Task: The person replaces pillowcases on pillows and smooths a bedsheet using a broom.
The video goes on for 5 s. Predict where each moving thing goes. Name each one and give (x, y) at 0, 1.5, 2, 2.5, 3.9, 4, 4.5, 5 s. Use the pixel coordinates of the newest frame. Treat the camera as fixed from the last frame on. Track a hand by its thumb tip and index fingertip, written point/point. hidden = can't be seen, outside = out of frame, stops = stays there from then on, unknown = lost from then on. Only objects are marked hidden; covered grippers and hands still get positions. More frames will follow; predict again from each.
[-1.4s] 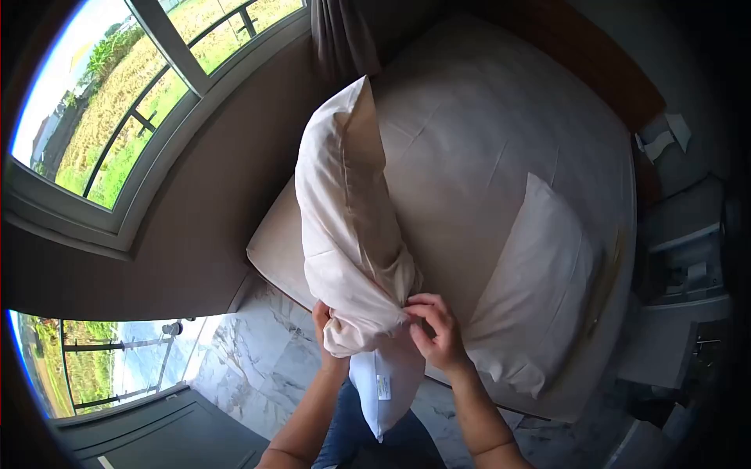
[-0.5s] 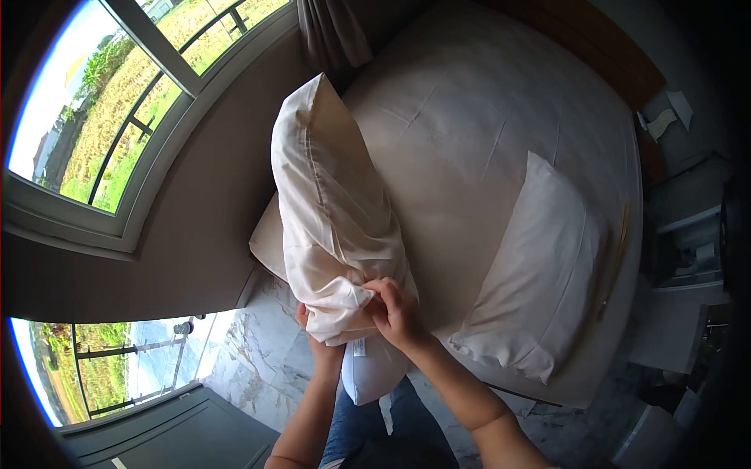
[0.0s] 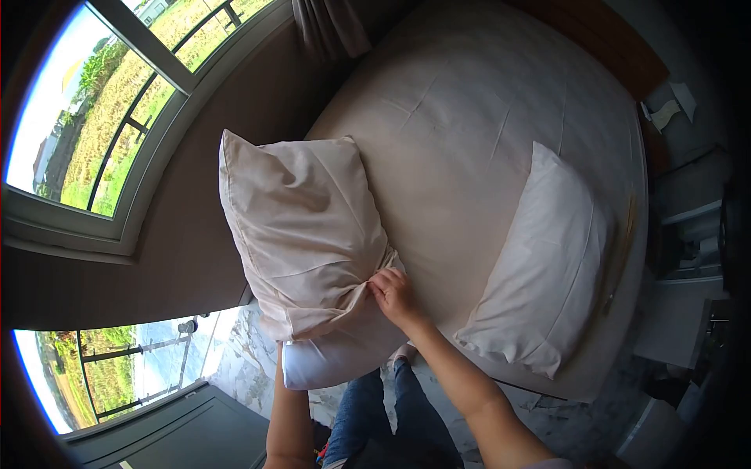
cream pillowcase: (305, 232) (412, 210) (406, 223) (387, 169) (394, 204) (397, 209) (388, 205) (394, 192)
white pillow insert: (338, 352) (396, 324) (384, 333) (371, 313) (356, 314) (370, 318) (363, 318) (395, 312)
left hand: (309, 330)/(315, 322) (396, 311)/(393, 308) (388, 334)/(359, 300) (329, 324)/(338, 279) (444, 330)/(437, 296) (430, 348)/(427, 322) (324, 310)/(312, 313) (407, 334)/(380, 307)
right hand: (373, 285)/(375, 284) (451, 293)/(453, 289) (445, 311)/(443, 302) (398, 270)/(391, 252) (434, 347)/(446, 336) (436, 358)/(446, 354) (416, 309)/(422, 303) (441, 299)/(441, 292)

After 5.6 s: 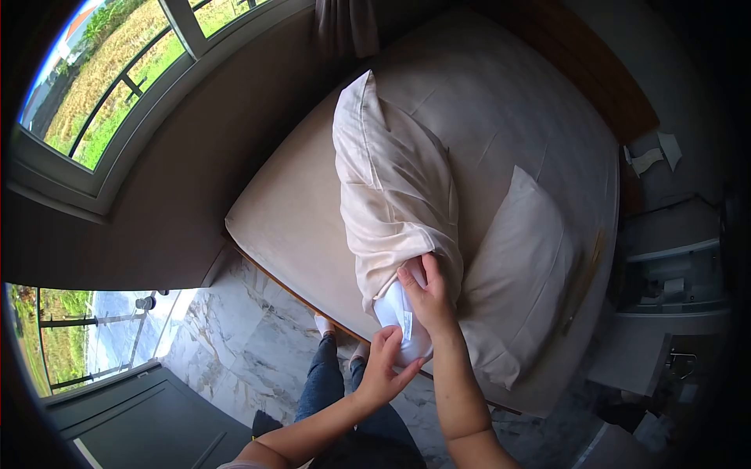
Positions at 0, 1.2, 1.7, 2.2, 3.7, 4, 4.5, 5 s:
cream pillowcase: (397, 193) (383, 244) (382, 240) (372, 246) (388, 211) (396, 210) (390, 215) (388, 213)
left hand: (421, 360)/(407, 329) (303, 340)/(315, 333) (282, 348)/(292, 331) (288, 351)/(292, 348) (348, 319)/(345, 326) (338, 285)/(347, 284) (280, 274)/(284, 269) (300, 274)/(316, 266)
right hand: (403, 269)/(408, 249) (327, 401)/(315, 391) (411, 332)/(409, 337) (419, 358)/(413, 353) (400, 304)/(393, 309) (433, 292)/(426, 298) (420, 305)/(423, 292) (351, 320)/(352, 309)

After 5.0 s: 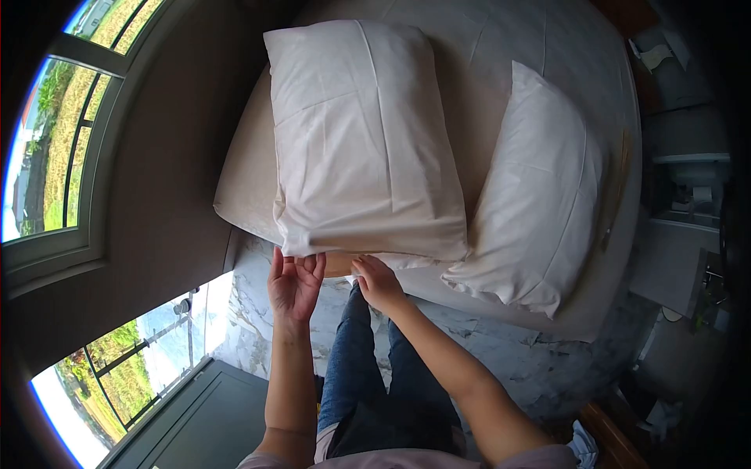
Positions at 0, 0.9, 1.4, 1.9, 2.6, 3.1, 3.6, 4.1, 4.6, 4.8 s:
cream pillowcase: (364, 147) (354, 141) (369, 138) (362, 130) (364, 137) (379, 140) (369, 149) (364, 140) (371, 68) (347, 134)
left hand: (277, 249)/(294, 234) (288, 264)/(271, 245) (350, 240)/(319, 221) (320, 212)/(316, 211) (438, 223)/(427, 224) (437, 254)/(452, 248) (278, 264)/(280, 259) (311, 254)/(276, 250) (358, 241)/(358, 226) (325, 254)/(344, 242)
right hand: (358, 276)/(357, 264) (373, 274)/(383, 261) (445, 255)/(456, 234) (478, 216)/(478, 209) (470, 227)/(466, 208) (451, 221)/(468, 198) (423, 290)/(425, 253) (462, 177)/(477, 175) (384, 232)/(378, 173) (309, 327)/(291, 275)

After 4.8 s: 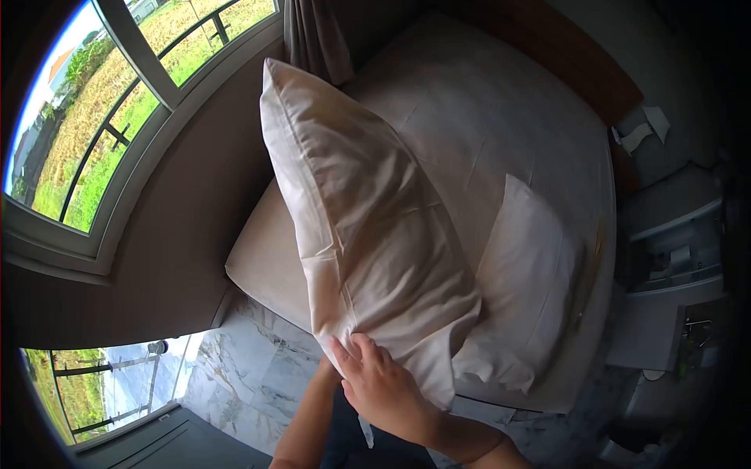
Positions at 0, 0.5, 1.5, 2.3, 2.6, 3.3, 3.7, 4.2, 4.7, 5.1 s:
cream pillowcase: (370, 234) (361, 257) (366, 259) (366, 259) (366, 259) (366, 259) (360, 260) (358, 260) (357, 262) (333, 234)
straw stick broom: (590, 277) (590, 277) (590, 277) (604, 278) (595, 279) (428, 405) (353, 296) (317, 276) (337, 304) (525, 225)
left hand: (339, 332)/(353, 324) (330, 324)/(301, 315) (404, 376)/(394, 342) (537, 350)/(529, 318) (534, 345)/(522, 313) (384, 395)/(384, 389) (338, 374)/(336, 371) (340, 389)/(350, 383) (323, 356)/(336, 344) (306, 337)/(268, 251)
right hand: (348, 386)/(341, 346) (384, 330)/(404, 300) (440, 317)/(459, 302) (586, 315)/(594, 309) (577, 307)/(578, 303) (484, 392)/(488, 384) (416, 364)/(425, 362) (363, 331)/(375, 340) (413, 361)/(418, 363) (501, 346)/(495, 354)

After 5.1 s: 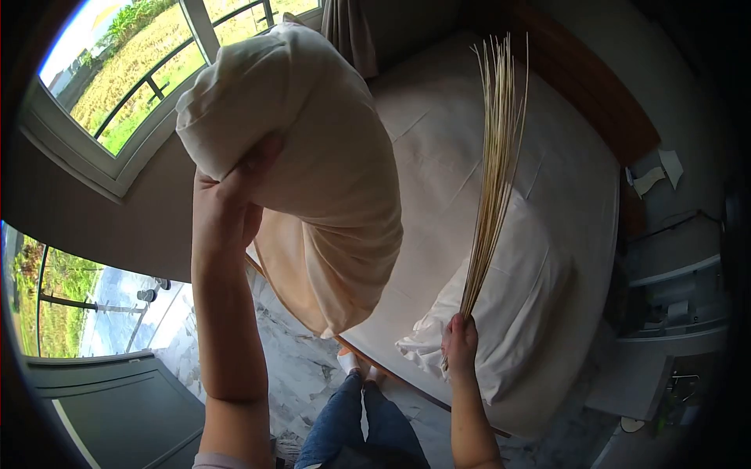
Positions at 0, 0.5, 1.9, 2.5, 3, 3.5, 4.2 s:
cream pillowcase: (317, 164) (333, 221) (290, 195) (283, 202) (302, 202) (325, 217) (316, 230)
straw stick broom: (493, 199) (487, 189) (267, 244) (310, 157) (284, 237) (291, 295) (410, 213)
left hand: (263, 149)/(262, 117) (311, 367)/(295, 349) (212, 253)/(236, 252) (203, 249)/(209, 249) (213, 294)/(227, 295) (288, 327)/(288, 328) (277, 351)/(275, 353)
right hand: (458, 315)/(452, 326) (455, 319)/(451, 323) (322, 248)/(345, 254) (337, 216)/(350, 229) (357, 299)/(365, 309) (372, 349)/(381, 353) (422, 329)/(421, 335)

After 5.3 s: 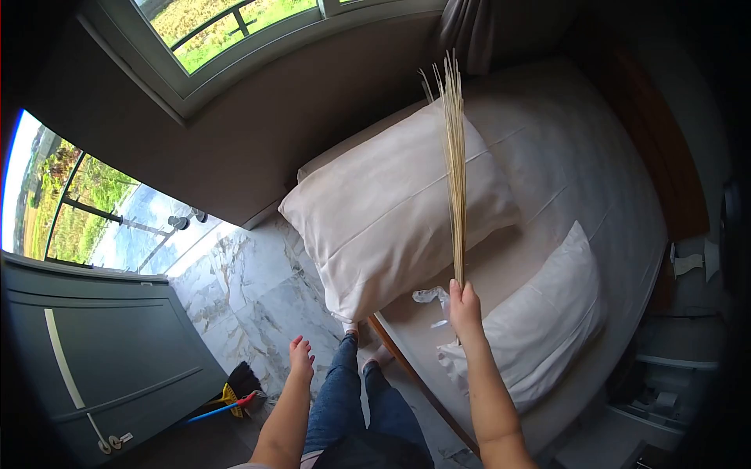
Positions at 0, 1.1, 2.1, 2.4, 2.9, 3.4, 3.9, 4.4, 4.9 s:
cream pillowcase: (397, 211) (397, 211) (397, 211) (397, 211) (401, 198) (426, 159) (401, 208) (401, 208) (390, 210)
straw stick broom: (455, 188) (447, 128) (486, 163) (460, 175) (506, 215) (575, 226) (466, 241) (513, 228) (465, 177)
left hand: (308, 342)/(302, 336) (298, 271)/(297, 268) (283, 206)/(280, 203) (279, 189)/(274, 191) (334, 170)/(328, 164) (357, 244)/(360, 231) (331, 334)/(323, 316) (324, 303)/(309, 287) (312, 273)/(306, 276)
right hand: (454, 280)/(453, 291) (415, 217)/(418, 230) (441, 251)/(441, 266) (456, 285)/(452, 293) (464, 325)/(459, 336) (498, 347)/(491, 352) (452, 327)/(449, 338) (492, 284)/(491, 297) (478, 228)/(484, 241)

